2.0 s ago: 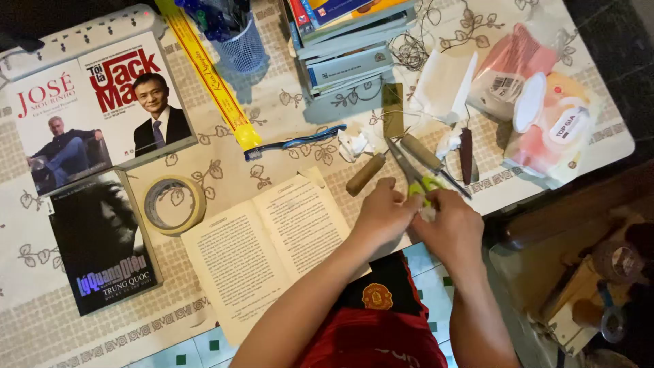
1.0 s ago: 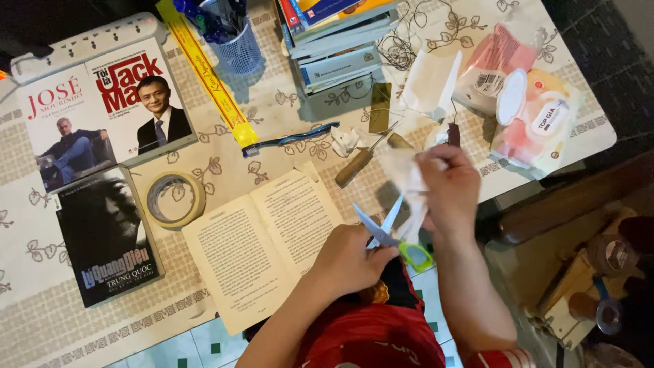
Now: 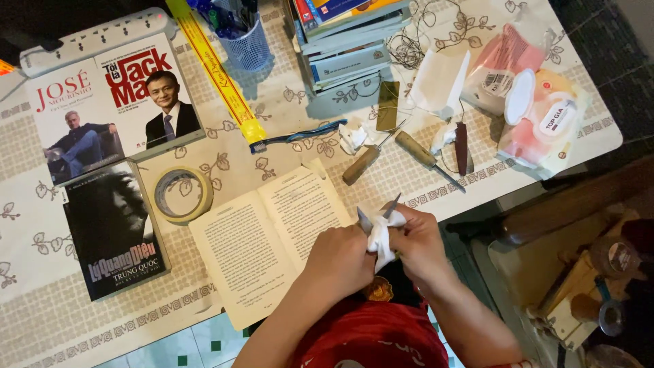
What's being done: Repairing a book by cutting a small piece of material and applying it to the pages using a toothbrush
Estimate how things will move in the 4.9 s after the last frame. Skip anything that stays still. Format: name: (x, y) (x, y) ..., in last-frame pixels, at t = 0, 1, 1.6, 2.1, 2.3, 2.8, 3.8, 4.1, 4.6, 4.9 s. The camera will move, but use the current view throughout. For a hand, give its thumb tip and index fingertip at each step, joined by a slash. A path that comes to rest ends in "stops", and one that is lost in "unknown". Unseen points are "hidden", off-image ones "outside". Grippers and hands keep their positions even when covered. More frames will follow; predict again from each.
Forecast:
green-handled scissors: (374, 231) (374, 253) (368, 240) (378, 277) (365, 301) (339, 224) (352, 225) (363, 227) (335, 206) (327, 210)
white wet wipe: (383, 236) (387, 243) (383, 244) (396, 209) (379, 232) (380, 226) (380, 228) (368, 233) (359, 244) (390, 218)
left hand: (369, 255)/(361, 254) (390, 281)/(376, 277) (359, 259)/(354, 258) (394, 298)/(391, 296) (367, 331)/(372, 330) (351, 242)/(346, 244) (359, 251)/(350, 239) (368, 255)/(362, 248) (333, 229)/(329, 221) (325, 228)/(323, 220)
right hand: (375, 230)/(377, 229) (389, 245)/(377, 240) (375, 237)/(377, 241) (405, 207)/(404, 182) (386, 245)/(366, 220) (384, 228)/(376, 222) (379, 241)/(373, 248) (373, 247)/(365, 238) (358, 250)/(371, 257) (395, 221)/(389, 235)

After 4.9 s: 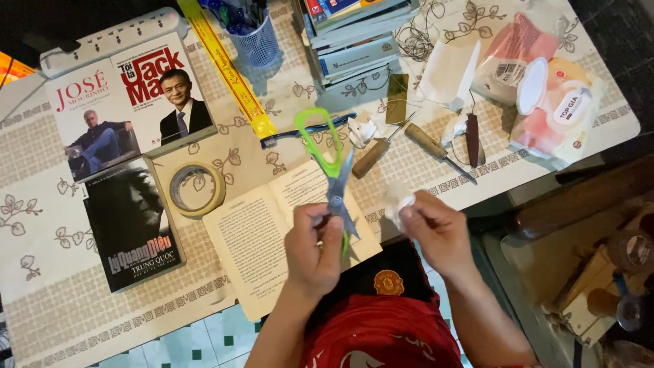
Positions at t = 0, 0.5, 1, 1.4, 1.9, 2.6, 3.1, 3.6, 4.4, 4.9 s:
green-handled scissors: (335, 200) (347, 206) (345, 198) (347, 204) (366, 215) (352, 228) (355, 243) (360, 247) (351, 220) (332, 220)
white wet wipe: (398, 208) (358, 217) (368, 235) (386, 206) (379, 223) (370, 227) (361, 228) (374, 193) (350, 239) (383, 247)
left hand: (333, 218)/(330, 210) (341, 231)/(345, 224) (339, 220)/(343, 211) (346, 229)/(345, 218) (361, 250)/(361, 236) (338, 249)/(359, 231) (346, 258)/(353, 253) (354, 254)/(355, 257) (348, 246)/(348, 251) (330, 240)/(329, 245)
right hand: (403, 210)/(397, 225) (351, 225)/(355, 230) (360, 243)/(372, 250) (382, 214)/(379, 210) (374, 213)/(371, 213) (380, 230)/(371, 221) (373, 229)/(366, 234) (399, 204)/(386, 212) (385, 241)/(359, 236) (400, 254)/(392, 242)

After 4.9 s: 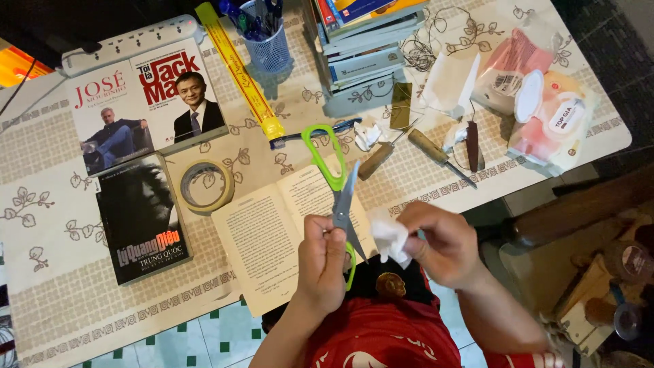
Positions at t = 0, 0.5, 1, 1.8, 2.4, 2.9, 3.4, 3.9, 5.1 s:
green-handled scissors: (340, 215) (349, 209) (346, 209) (345, 216) (337, 216) (344, 221) (347, 228) (344, 227) (358, 234)
white wet wipe: (390, 238) (356, 225) (364, 231) (348, 253) (369, 260) (395, 242) (360, 230) (395, 207) (394, 175)
left hand: (339, 233)/(337, 239) (346, 239)/(342, 247) (343, 238)/(341, 241) (338, 248)/(340, 240) (352, 240)/(336, 246) (355, 244)/(347, 243) (353, 249)/(347, 256) (353, 246)/(346, 256) (362, 251)/(352, 257)
right hand: (407, 244)/(399, 234) (364, 229)/(365, 229) (376, 228)/(378, 231) (361, 254)/(356, 244) (378, 260)/(368, 230) (392, 225)/(391, 229) (363, 234)/(369, 231) (400, 212)/(404, 214) (399, 182)/(401, 181)

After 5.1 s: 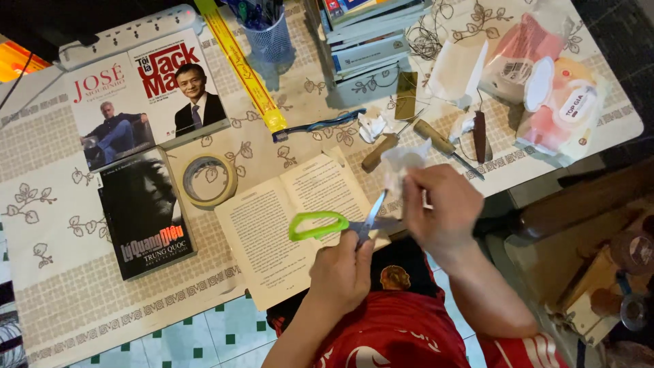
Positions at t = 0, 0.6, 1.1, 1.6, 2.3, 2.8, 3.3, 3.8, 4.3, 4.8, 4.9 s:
green-handled scissors: (363, 228) (360, 236) (360, 247) (369, 253) (341, 223) (337, 221) (342, 209) (344, 219) (351, 222) (356, 239) (354, 244)
white wet wipe: (404, 167) (421, 164) (373, 213) (390, 165) (392, 160) (398, 155) stops
small crumpled white tissue: (372, 127) (372, 127) (372, 127) (372, 127) (372, 127) (370, 111) (386, 190) (372, 197) (369, 214) (393, 217) (365, 238)
left hand: (368, 246)/(357, 252) (369, 255)/(365, 264) (349, 260)/(352, 276) (360, 266)/(361, 282) (347, 237)/(352, 245) (345, 236)/(352, 246) (353, 221)/(358, 233) (355, 235)/(358, 236) (363, 238)/(360, 251) (348, 247)/(348, 271) (347, 248)/(345, 273)
right hand: (406, 175)/(408, 174) (439, 165)/(438, 161) (377, 219)/(379, 226) (399, 169)/(400, 177) (382, 135)/(384, 115) (371, 122)/(370, 120) (393, 190)/(391, 179) (374, 196)/(376, 196) (374, 210)/(377, 207) (400, 227)/(408, 221) (376, 236)/(369, 232)

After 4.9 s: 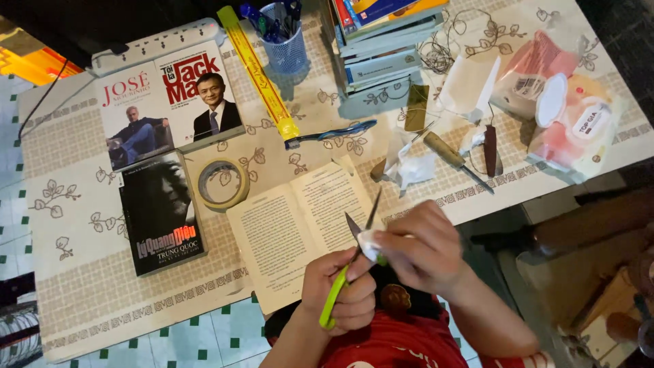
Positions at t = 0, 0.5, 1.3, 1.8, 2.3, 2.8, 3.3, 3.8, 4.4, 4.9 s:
green-handled scissors: (359, 248) (344, 247) (340, 226) (352, 232) (357, 232) (359, 235) (348, 238) (356, 243) (332, 242) (414, 269)
small crumpled white tissue: (369, 243) (377, 210) (401, 212) (384, 217) (371, 226) (364, 226) (406, 189) (382, 184) (460, 140) (423, 108)
left hand: (352, 252)/(348, 277) (332, 257)/(325, 280) (347, 236)/(350, 256) (355, 244)/(348, 267) (358, 243)/(351, 264) (359, 246)/(360, 264) (352, 247)/(348, 267) (358, 255)/(352, 272) (334, 252)/(333, 273) (418, 296)/(432, 302)
right hand: (380, 242)/(374, 237) (396, 208)/(391, 224) (405, 203)/(406, 196) (386, 205)/(391, 206) (361, 221)/(358, 209) (346, 224)/(352, 234) (395, 183)/(393, 188) (372, 174)/(381, 175) (444, 140)/(449, 140) (407, 265)/(398, 274)

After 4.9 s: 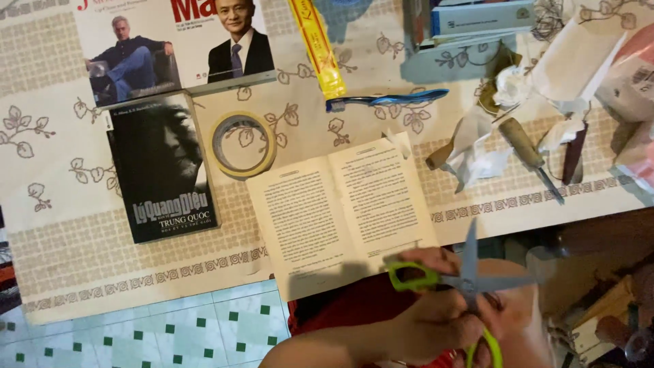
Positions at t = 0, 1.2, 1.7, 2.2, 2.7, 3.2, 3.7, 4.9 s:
green-handled scissors: (468, 284) (450, 179) (461, 155) (479, 164) stops
small piece of masking tape: (400, 144) (400, 144) (400, 144) (402, 139) (385, 140) (395, 145) (412, 184) (433, 219)
left hand: (481, 326)/(496, 335) (333, 180)/(314, 156) (378, 139)/(370, 130) (391, 141)/(385, 140) (390, 145)/(387, 145) (392, 145)/(398, 147) (416, 182)/(417, 188) (414, 244)/(424, 238)
right hand: (467, 283)/(450, 288) (451, 196)/(466, 186) (443, 166)/(454, 155) (407, 156)/(417, 141) (401, 161)/(411, 135) (395, 184)/(421, 134) (423, 192)/(424, 187) (448, 213)/(489, 193)

